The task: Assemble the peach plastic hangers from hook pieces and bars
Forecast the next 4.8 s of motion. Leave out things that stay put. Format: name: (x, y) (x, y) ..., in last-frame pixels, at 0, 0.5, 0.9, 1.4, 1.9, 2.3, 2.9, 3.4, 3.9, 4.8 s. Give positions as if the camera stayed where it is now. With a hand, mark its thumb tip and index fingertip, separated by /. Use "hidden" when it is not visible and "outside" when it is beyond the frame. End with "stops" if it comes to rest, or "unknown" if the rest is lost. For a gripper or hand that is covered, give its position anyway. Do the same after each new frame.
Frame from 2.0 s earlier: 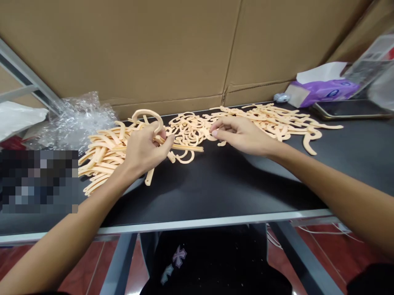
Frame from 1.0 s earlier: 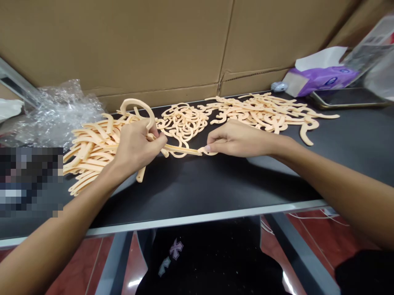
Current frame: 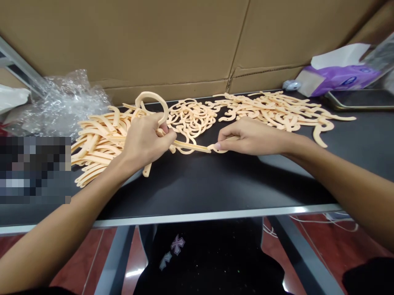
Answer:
peach plastic hanger body with hook: (160, 131) (160, 132) (160, 133) (159, 133) (158, 132) (156, 131) (157, 131) (150, 104) (143, 87) (165, 113)
peach notched hanger end piece: (219, 149) (220, 149) (220, 148) (222, 146) hidden hidden hidden hidden hidden (87, 256)
left hand: (167, 133)/(162, 136) (167, 133)/(163, 137) (166, 135)/(161, 137) (165, 137)/(160, 138) (163, 135)/(159, 137) (162, 134)/(158, 135) (164, 132)/(159, 135) (166, 108)/(156, 111) (171, 113)/(166, 125) (183, 143)/(157, 159)
right hand: (214, 148)/(225, 154) (213, 148)/(225, 154) (214, 147)/(225, 153) (216, 147)/(227, 153) (219, 147)/(223, 151) (218, 148)/(220, 151) (220, 149)/(218, 151) (228, 123)/(238, 134) (220, 129)/(222, 141) (218, 125)/(218, 99)

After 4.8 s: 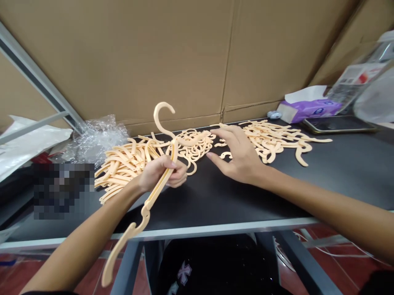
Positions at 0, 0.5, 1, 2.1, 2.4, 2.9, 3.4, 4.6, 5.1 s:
peach plastic hanger body with hook: (172, 147) (206, 124) (179, 156) (168, 164) stops
peach notched hanger end piece: (123, 242) (90, 139) (123, 175) (113, 179) (114, 178) (113, 175) stops
peach notched hanger end piece: (227, 155) (227, 155) (227, 155) (225, 156) (223, 148) (224, 161) (223, 164) stops
left hand: (184, 167)/(167, 178) (182, 143)/(180, 172) (204, 176)/(210, 174) (189, 169)/(200, 168) (191, 170)/(201, 168) (195, 169)/(200, 170) (198, 170)/(197, 173) stops
right hand: (211, 152)/(209, 134) (214, 148)/(225, 156) (209, 165)/(209, 166) (221, 155)/(223, 157) (222, 147)/(224, 148) (219, 160)/(219, 164) (217, 164)/(219, 169) (217, 165)/(223, 172) (219, 167)/(224, 172)

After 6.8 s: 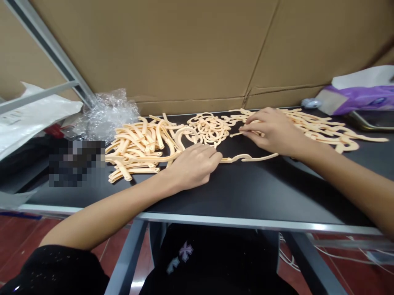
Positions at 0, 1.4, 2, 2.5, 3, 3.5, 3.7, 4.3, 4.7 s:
peach plastic hanger body with hook: (179, 154) (182, 150) (182, 150) (186, 151) (187, 144) (184, 148) (185, 148) (184, 145) (186, 137)
peach notched hanger end piece: (123, 160) (130, 152) (130, 152) (135, 152) hidden hidden hidden hidden hidden
peach notched hanger end piece: (252, 158) (241, 158) (241, 160) (239, 158) (236, 151) (245, 157) (244, 158) hidden hidden
left hand: (212, 160)/(210, 165) (223, 160)/(222, 163) (226, 161)/(222, 165) (229, 160)/(223, 165) (224, 151)/(220, 157) (223, 155)/(221, 161) (216, 158)/(214, 162) (203, 151)/(205, 155) (203, 143)/(204, 149)
right hand: (243, 132)/(239, 133) (236, 156)/(242, 162) (234, 157)/(244, 166) (238, 156)/(245, 161) (240, 151)/(245, 154) (239, 159)/(252, 169) (238, 161)/(252, 170) (244, 152)/(237, 156) (246, 145)/(235, 147)

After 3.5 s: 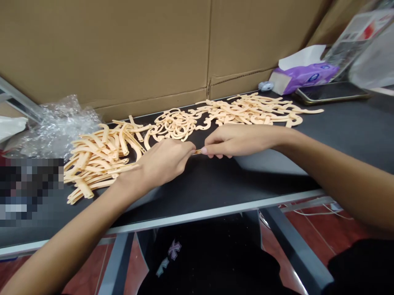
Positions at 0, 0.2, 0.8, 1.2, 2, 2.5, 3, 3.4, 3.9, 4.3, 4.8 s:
peach plastic hanger body with hook: (148, 153) (148, 153) (146, 150) (145, 142) (132, 137) (136, 144) (135, 151) (149, 157) (152, 155) (151, 157) (154, 154)
peach notched hanger end piece: hidden hidden hidden hidden hidden hidden hidden (79, 164) (87, 159) stops
peach notched hanger end piece: (209, 150) (209, 151) hidden hidden (206, 129) (201, 131) (204, 131) (209, 126) (217, 149) stops
left hand: (187, 153)/(189, 158) (181, 156)/(183, 160) (167, 152)/(171, 155) (164, 144)/(168, 149) (169, 126)/(172, 137) (169, 133)/(175, 140) (172, 139)/(180, 145) (199, 156)/(200, 158) (200, 155)/(202, 156) (200, 160)/(199, 160) (200, 156)/(199, 158)
right hand: (200, 154)/(215, 161) (200, 156)/(216, 162) (205, 146)/(202, 150) (206, 139)/(198, 142) (195, 127)/(207, 136) (195, 142)/(208, 145) (200, 136)/(203, 140) (202, 129)/(215, 137) (211, 152)/(222, 155) (210, 151)/(225, 154) (213, 151)/(222, 156)

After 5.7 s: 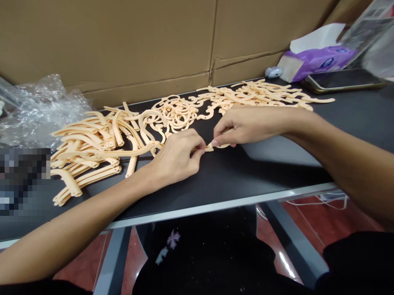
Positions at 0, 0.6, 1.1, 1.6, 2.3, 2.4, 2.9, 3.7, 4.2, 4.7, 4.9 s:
peach plastic hanger body with hook: (154, 145) (153, 145) (154, 146) (155, 145) (151, 135) (152, 110) (146, 65) (167, 88) (198, 61) (188, 80) (191, 74)
peach notched hanger end piece: (77, 154) (75, 155) (75, 158) (79, 159) (65, 163) (71, 158) (27, 121) (21, 120) (84, 65) (112, 27) (130, 85)
peach notched hanger end piece: (222, 145) (220, 147) (224, 146) (227, 142) (231, 136) (235, 122) (244, 109) (203, 96) (231, 103) (225, 109) (227, 106)
left hand: (198, 148)/(204, 152) (199, 148)/(203, 152) (197, 149)/(202, 154) (198, 150)/(203, 154) (202, 141)/(208, 142) (203, 142)/(214, 142) (174, 79)/(181, 88) (193, 102)/(193, 101) (159, 78)/(155, 86) (146, 65)/(115, 52) (150, 72)/(138, 67)
right hand: (214, 145)/(221, 152) (215, 147)/(223, 153) (224, 145)/(219, 150) unknown

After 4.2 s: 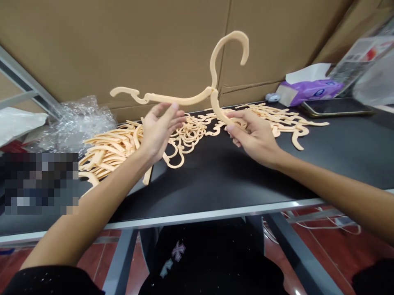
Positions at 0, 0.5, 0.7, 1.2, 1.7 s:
peach plastic hanger body with hook: (212, 92) (203, 104) (205, 100) (202, 107) (190, 157)
peach notched hanger end piece: (129, 93) (152, 70) (157, 107) (159, 103) (193, 116)
peach notched hanger end piece: (237, 123) (232, 127) (234, 125) (231, 128) (228, 157)
left hand: (181, 103)/(175, 108) (173, 95)/(149, 84) (175, 99)/(164, 94) (178, 105)/(176, 113) (193, 143)/(197, 129)
right hand: (227, 127)/(220, 119) (223, 131)/(217, 124) (224, 129)/(219, 123) (221, 134)/(215, 128) (218, 166)/(222, 166)

